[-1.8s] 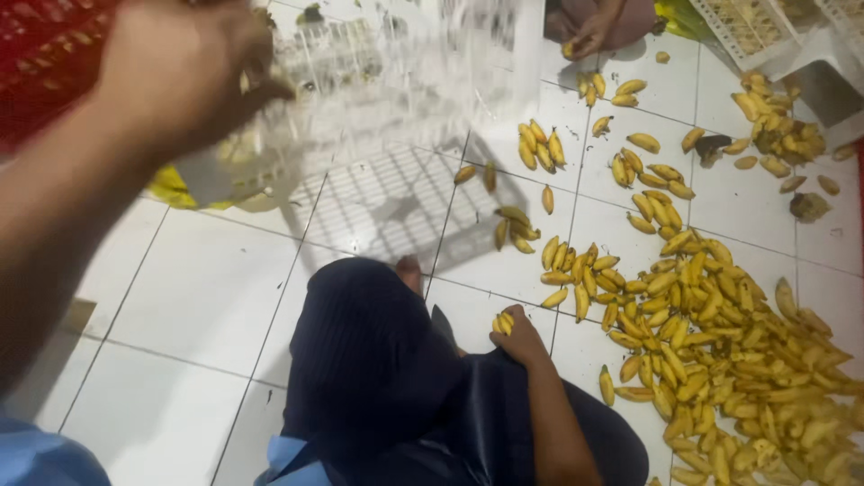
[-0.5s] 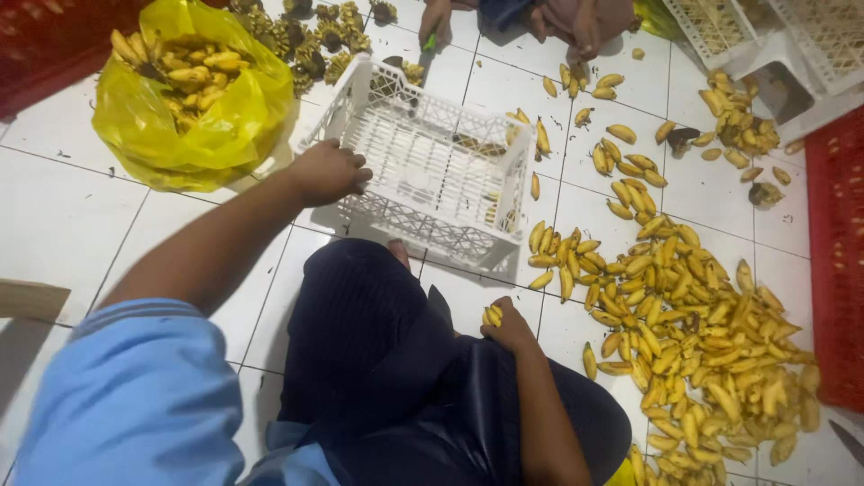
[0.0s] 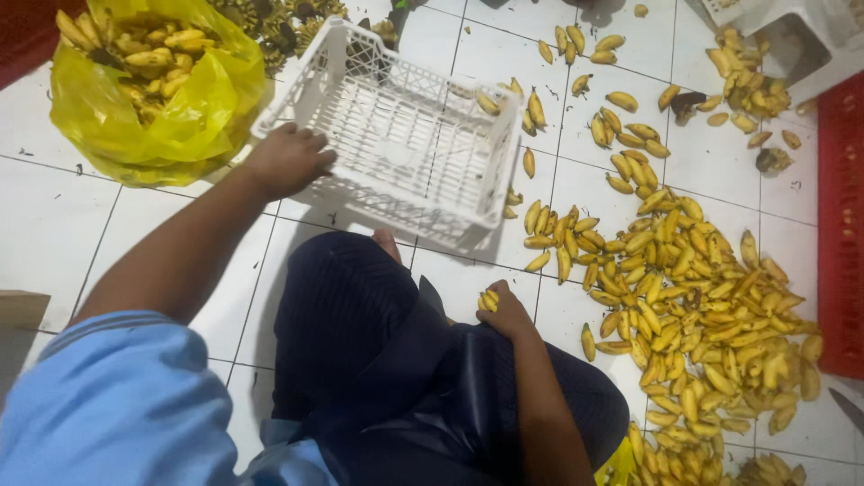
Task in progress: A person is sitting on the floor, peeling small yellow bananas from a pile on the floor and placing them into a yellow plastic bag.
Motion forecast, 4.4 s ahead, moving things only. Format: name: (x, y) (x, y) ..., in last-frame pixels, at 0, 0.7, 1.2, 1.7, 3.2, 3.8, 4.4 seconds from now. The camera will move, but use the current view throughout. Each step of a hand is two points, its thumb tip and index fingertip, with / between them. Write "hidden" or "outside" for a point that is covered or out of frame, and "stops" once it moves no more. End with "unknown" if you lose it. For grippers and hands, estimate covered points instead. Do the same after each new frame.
white plastic crate: (394, 132) (378, 122) (407, 141) (439, 142) stops
small yellow banana: (489, 301) (487, 298) (487, 299) (506, 282) (469, 193) stops
small yellow banana: hidden hidden hidden hidden hidden (553, 260) (558, 241)
left hand: (334, 181)/(330, 166) (321, 180)/(318, 174) (347, 208)/(344, 205) (428, 225)/(435, 187) (509, 245)/(516, 240) (528, 245)/(535, 244) (551, 246)/(543, 234)
right hand: (476, 321)/(489, 298) (478, 321)/(490, 296) (478, 320)/(489, 297) (497, 288)/(508, 275) (557, 274)/(576, 260) (548, 260)/(555, 242) (566, 238)/(563, 224)

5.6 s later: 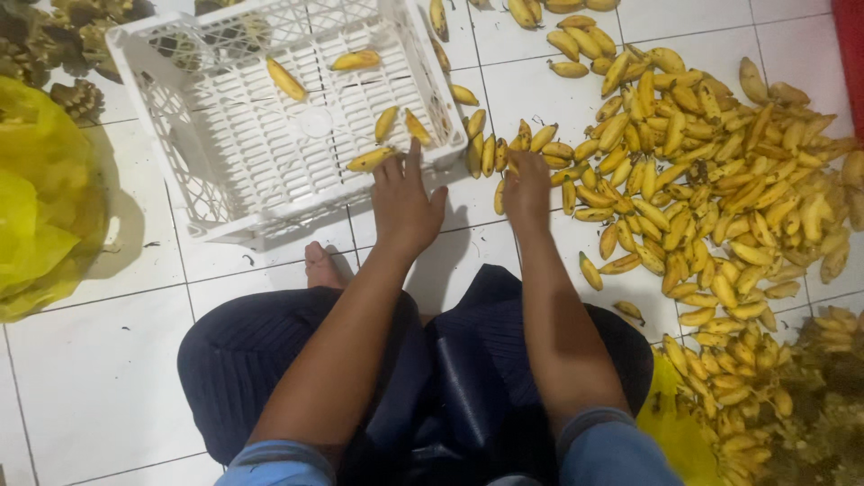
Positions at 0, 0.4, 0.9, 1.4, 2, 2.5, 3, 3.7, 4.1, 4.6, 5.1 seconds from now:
white plastic crate: (290, 111) (305, 117) (303, 111) (304, 124) stops
pale yellow banana: hidden hidden hidden (490, 175) (466, 168) (444, 177) (381, 144) (401, 109) stops
small golden banana: hidden hidden hidden (512, 198) (496, 181) (484, 185) (419, 118) (364, 105) stops
small golden banana: hidden hidden hidden hidden (504, 221) (504, 221) (504, 221) (470, 195) (374, 141) hidden hidden
left hand: (445, 198)/(414, 150) (457, 209)/(431, 160) (470, 206)/(454, 164) (476, 197)/(479, 189) (453, 191)/(468, 177) (473, 199)/(466, 188) (410, 159)/(400, 147) (478, 214)/(478, 214) (392, 151)/(399, 156) (411, 150)/(385, 135) (442, 166)/(445, 151)
right hand: (511, 175)/(508, 155) (478, 193)/(484, 150) (477, 201)/(487, 179) (514, 206)/(504, 173) (510, 199)/(501, 175) (506, 205)/(495, 183) (522, 201)/(519, 193) (553, 200)/(569, 184) (561, 179)/(569, 176) (495, 115)/(486, 90) (450, 146)/(449, 117)

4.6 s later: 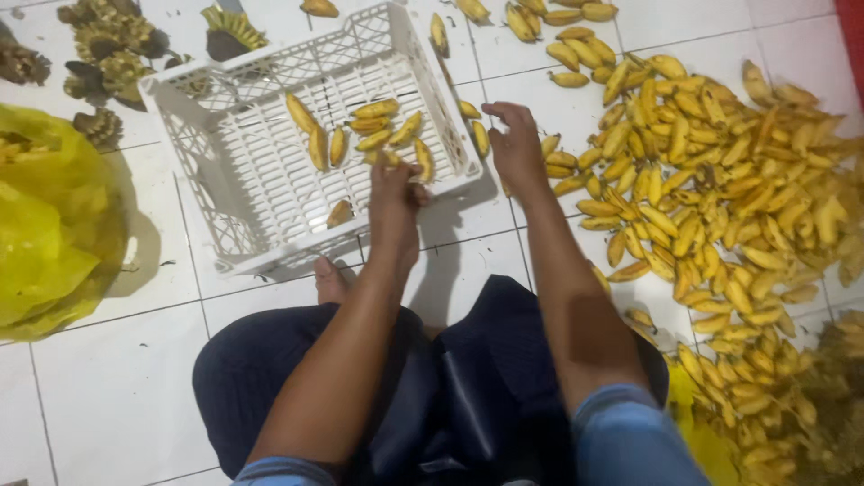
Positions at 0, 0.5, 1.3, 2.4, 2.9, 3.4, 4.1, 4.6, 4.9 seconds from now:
joined pair of golden bananas: hidden hidden (513, 207) (484, 239) (406, 196) (320, 149) stops
joined pair of yellow bananas: hidden hidden (515, 263) (504, 285) (505, 248) (488, 232) hidden hidden hidden
small yellow banana: hidden hidden hidden hidden hidden hidden hidden (512, 198) (486, 212)
left hand: (412, 173)/(388, 158) (444, 187)/(446, 171) (502, 230)/(506, 209) (491, 235)/(484, 228) (403, 183)/(344, 146) (485, 238)/(492, 218) (439, 209)/(447, 198) (495, 234)/(494, 216) (483, 214)/(486, 213)
right hand: (495, 135)/(485, 111) (453, 164)/(451, 136) (497, 248)/(484, 221) (493, 266)/(484, 258) (518, 264)/(513, 225) (509, 247)/(517, 223) (555, 244)/(571, 233) (506, 211)/(529, 199) (474, 230)/(478, 211)

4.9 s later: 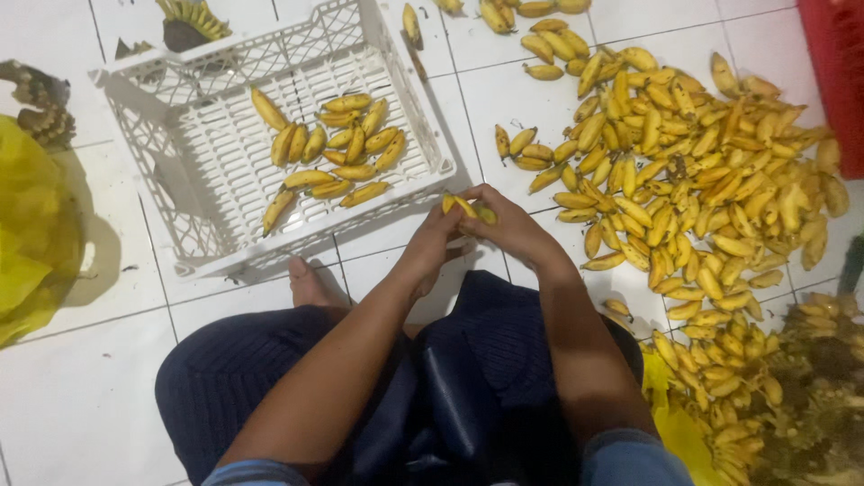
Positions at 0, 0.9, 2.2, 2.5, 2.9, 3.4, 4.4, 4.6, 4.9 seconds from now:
small yellow banana: (464, 207) (450, 187) hidden hidden hidden hidden hidden hidden hidden
small golden banana: hidden hidden (473, 204) (442, 208) (448, 214) (429, 211) (436, 189) (415, 174) hidden
small cluster of yellow bananas: hidden (537, 157) (537, 157) (537, 157) (531, 160) (501, 190) (461, 204) (446, 183) (362, 137)
plump yellow banana: hidden hidden hidden hidden hidden (505, 191) (501, 181) (488, 177) (408, 159)
left hand: (461, 209)/(464, 208) (450, 197)/(453, 188) (463, 214)/(446, 206) (457, 224)/(462, 217) (469, 228)/(469, 227) (453, 219)/(453, 208) (460, 198)/(468, 182) (434, 177)/(440, 161) (365, 159)/(330, 136)
right hand: (452, 226)/(456, 206) (463, 202)/(458, 179) (484, 214)/(484, 208) (528, 177)/(542, 143) (524, 186)/(542, 155) (489, 227)/(492, 186) (521, 166)/(514, 165) (518, 166)/(513, 162) (482, 194)/(475, 154)

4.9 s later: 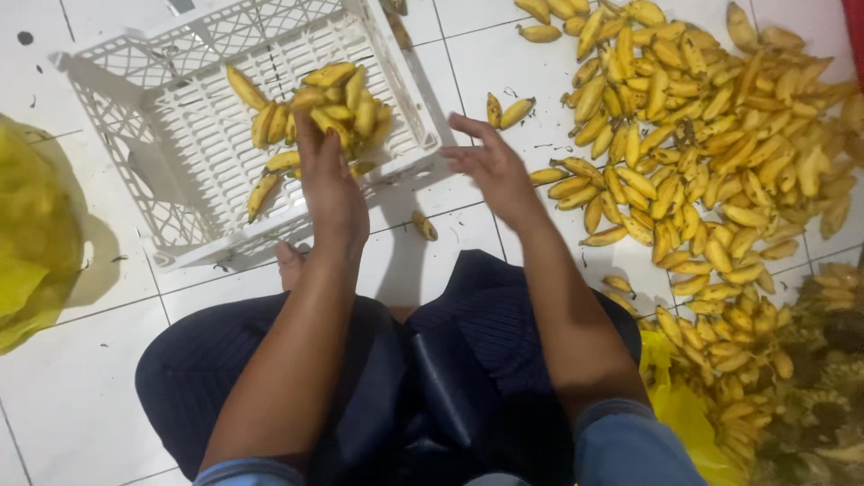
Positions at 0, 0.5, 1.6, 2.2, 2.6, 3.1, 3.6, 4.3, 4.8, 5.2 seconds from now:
plump yellow banana: (395, 137) (230, 106) (230, 106) (230, 106) (230, 106) (230, 106) (230, 106) (230, 106) hidden hidden
pale yellow banana: hidden hidden (423, 187) (428, 181) (440, 189) (443, 199) (426, 185) (365, 149) (295, 148) hidden
small yellow banana: hidden (529, 168) (462, 191) (461, 194) (467, 202) (471, 209) (456, 189) (392, 143) (314, 137) hidden
left hand: (336, 139)/(300, 116) (414, 172)/(417, 157) (452, 190)/(453, 177) (460, 196)/(464, 187) (469, 211)/(468, 197) (482, 218)/(482, 208) (459, 194)/(456, 168) (400, 154)/(391, 139) (320, 138)/(316, 146) (375, 168)/(364, 160)
right hand: (466, 172)/(457, 129) (522, 184)/(534, 176) (456, 222)/(449, 181) (625, 141)/(637, 119) (591, 160)/(632, 137) (556, 130)/(569, 106) (489, 169)/(509, 151) (486, 209)/(493, 198) (413, 239)/(392, 196) (519, 364)/(505, 366)

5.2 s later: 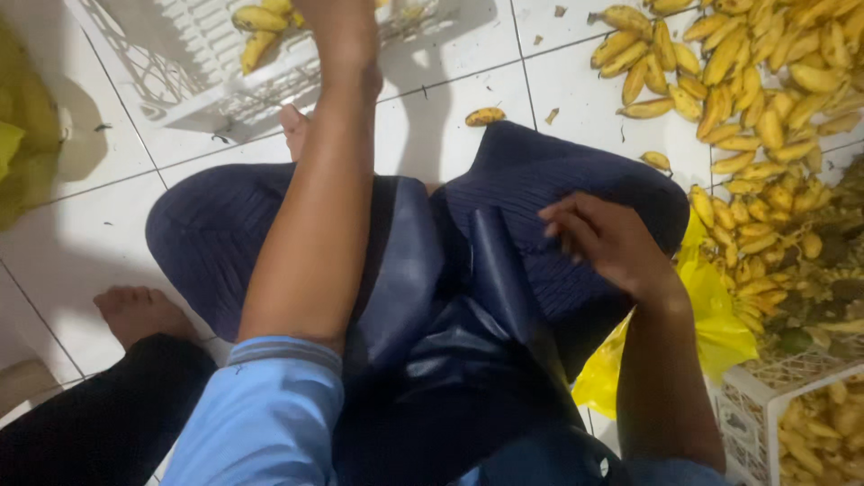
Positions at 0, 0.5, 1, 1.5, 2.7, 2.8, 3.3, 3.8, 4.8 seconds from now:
small green-tipped banana: hidden hidden (533, 230) (660, 156) hidden hidden hidden hidden hidden
small yellow banana: hidden hidden hidden hidden hidden hidden (473, 62) outside (593, 31)
left hand: outside (509, 254)/(499, 254) (464, 305)/(468, 296) (586, 283)/(595, 281) (470, 99)/(464, 103) (476, 96)/(470, 99) (476, 51)/(478, 54) (459, 32)/(462, 66) (451, 195)/(442, 189)
right hand: (559, 220)/(542, 225) (500, 269)/(504, 264) (540, 231)/(531, 220) (682, 182)/(692, 159) (650, 28)/(659, 7) (647, 18)/(650, 0) (486, 51)/(473, 18) (608, 10)/outside (608, 38)/(610, 42)

